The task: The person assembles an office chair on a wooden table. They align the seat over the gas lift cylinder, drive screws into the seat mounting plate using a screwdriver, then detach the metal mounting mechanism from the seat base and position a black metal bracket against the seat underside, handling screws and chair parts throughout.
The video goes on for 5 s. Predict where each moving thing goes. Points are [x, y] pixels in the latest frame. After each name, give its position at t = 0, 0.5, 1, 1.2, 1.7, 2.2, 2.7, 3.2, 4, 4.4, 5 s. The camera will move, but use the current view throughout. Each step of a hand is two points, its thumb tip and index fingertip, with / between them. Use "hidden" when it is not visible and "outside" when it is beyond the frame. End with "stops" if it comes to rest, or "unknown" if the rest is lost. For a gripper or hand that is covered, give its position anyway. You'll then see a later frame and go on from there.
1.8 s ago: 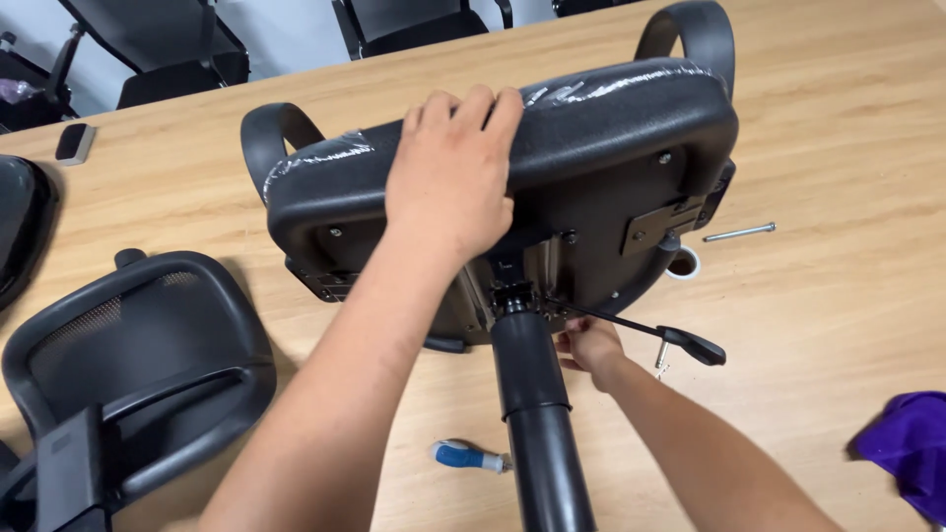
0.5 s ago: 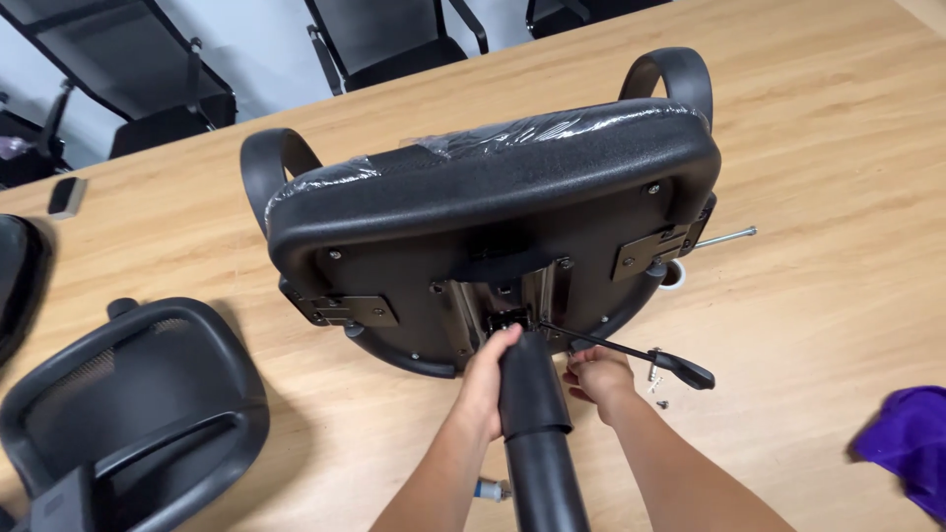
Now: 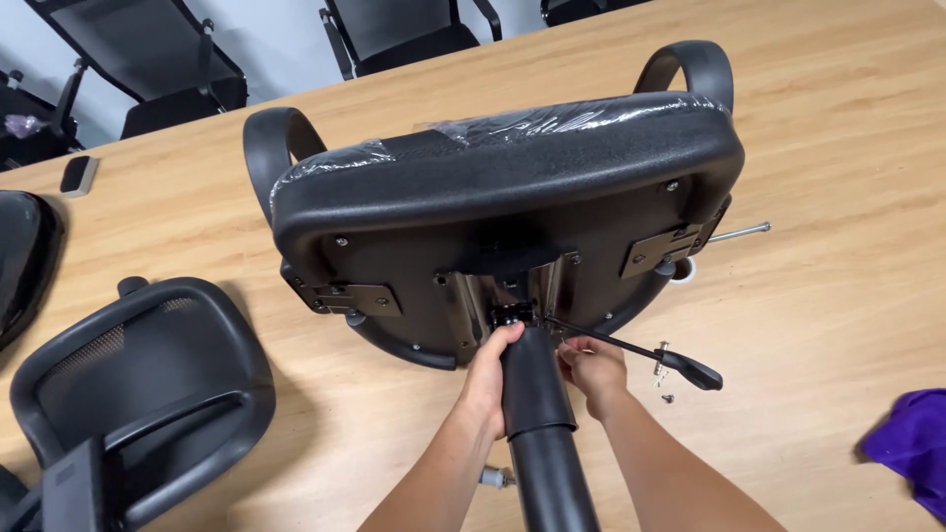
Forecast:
black office chair seat with armrests and gas lift: [508, 236] [503, 235] [508, 238] [512, 237] [508, 238] [509, 238] [513, 240] [513, 243] stops

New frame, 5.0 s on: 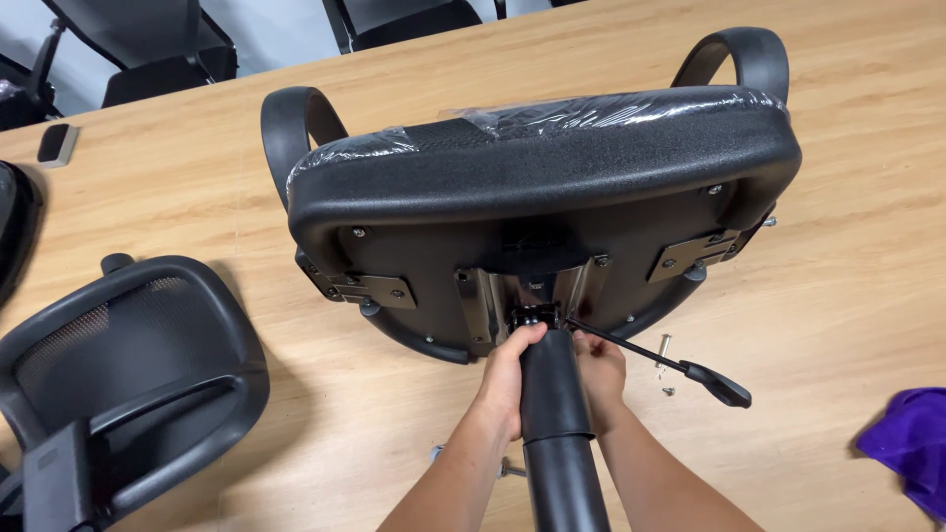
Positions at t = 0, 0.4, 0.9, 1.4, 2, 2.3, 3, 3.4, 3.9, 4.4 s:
black office chair seat with armrests and gas lift: [540, 232] [545, 230] [527, 231] [515, 230] [524, 234] [520, 236] [518, 236] [518, 237] [516, 239] [507, 241]
left hand: [540, 325]/[555, 348] [534, 322]/[561, 341] [519, 322]/[552, 338] [516, 322]/[539, 342] [522, 325]/[541, 346] [519, 324]/[546, 337] stops
right hand: [580, 333]/[574, 344] [578, 326]/[569, 328] [558, 328]/[555, 330] [556, 325]/[555, 335] [556, 329]/[548, 334] [557, 330]/[540, 336] [554, 328]/[545, 332] [556, 325]/[553, 334] [555, 328]/[540, 334] [554, 328]/[533, 333]

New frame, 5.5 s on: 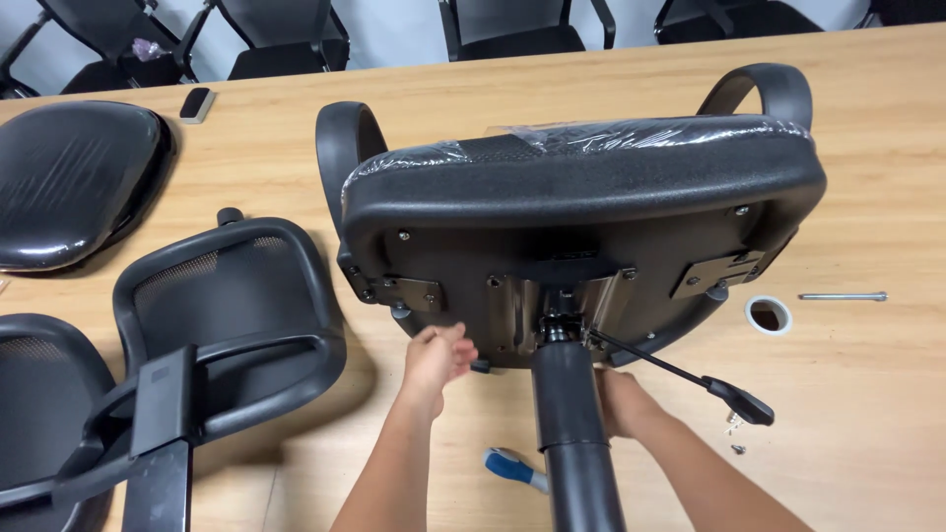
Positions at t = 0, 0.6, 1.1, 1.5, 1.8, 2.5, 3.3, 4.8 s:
left hand: [463, 326]/[462, 335] [505, 287]/[494, 281] [512, 297]/[511, 290] [511, 294]/[514, 291] [512, 292]/[518, 289] [520, 285]/[529, 298] [517, 284]/[513, 275] [514, 290]/[514, 283]
right hand: [585, 399]/[582, 384] [575, 335]/[571, 320] [521, 306]/[521, 297] [523, 302]/[527, 294] [522, 300]/[527, 294] [528, 302]/[533, 306] [577, 380]/[594, 359] [591, 354]/[609, 355]

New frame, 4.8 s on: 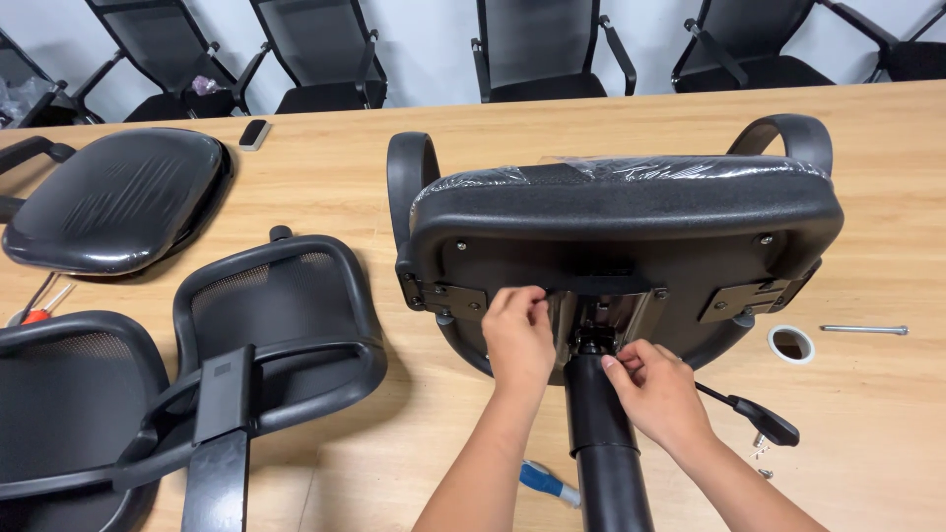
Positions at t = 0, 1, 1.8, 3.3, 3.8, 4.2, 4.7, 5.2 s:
left hand: [536, 299]/[536, 293] [346, 456]/[340, 453] [364, 466]/[350, 434] [474, 357]/[470, 354] [546, 305]/[545, 297] [541, 301]/[539, 293] stops

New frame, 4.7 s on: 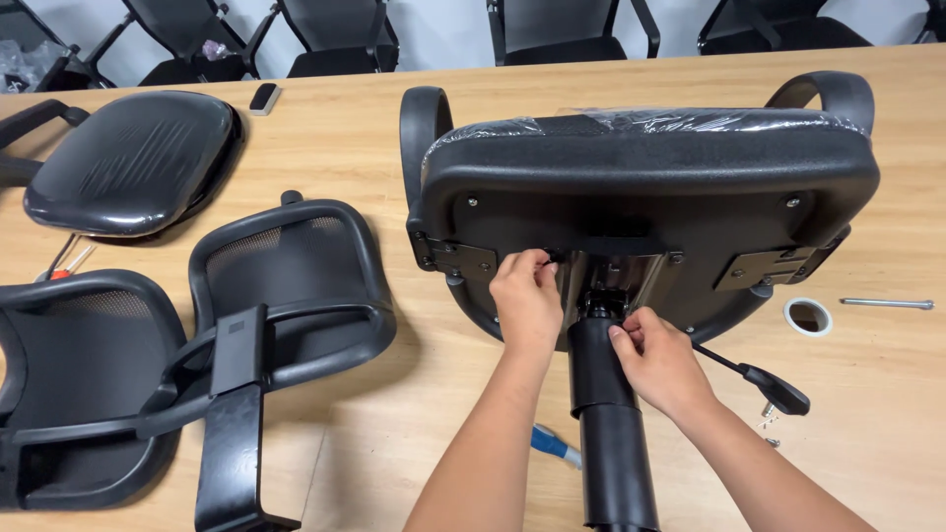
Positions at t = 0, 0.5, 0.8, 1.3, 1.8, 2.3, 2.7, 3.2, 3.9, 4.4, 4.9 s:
left hand: [548, 263]/[544, 256] [548, 256]/[541, 250] [546, 261]/[545, 254] [548, 257]/[540, 250] [541, 264]/[546, 250] [546, 258]/[534, 265] [543, 251]/[542, 272] [533, 256]/[556, 270] [541, 264]/[551, 269] [522, 320]/[524, 320] [498, 368]/[502, 355]

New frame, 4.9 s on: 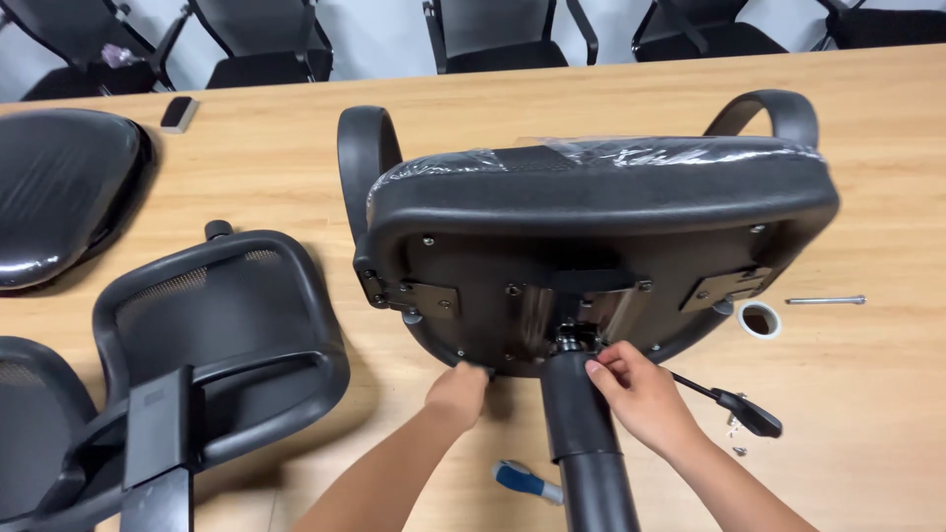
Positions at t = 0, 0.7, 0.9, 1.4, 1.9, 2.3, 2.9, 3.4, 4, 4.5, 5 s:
blue-handled screwdriver: [542, 488] [555, 505] [528, 484] [498, 455] [504, 444] [500, 441] [499, 440] [498, 439] [490, 439] [500, 434] [498, 434]
left hand: [472, 405]/[475, 389] [525, 519]/[534, 488] [496, 518]/[504, 502] [498, 486]/[508, 469] [495, 475]/[517, 448] [517, 461]/[506, 463] [516, 458]/[504, 460] [490, 452]/[505, 452] [505, 458]/[493, 461] [507, 465]/[498, 470] [505, 470]/[492, 470]
right hand: [590, 367]/[600, 365] [592, 374]/[601, 371] [605, 377]/[600, 382] [534, 436]/[530, 430] [503, 394]/[492, 389] [501, 396]/[492, 390] [496, 390]/[493, 392] [491, 407]/[492, 407] [487, 437]/[490, 430] stops

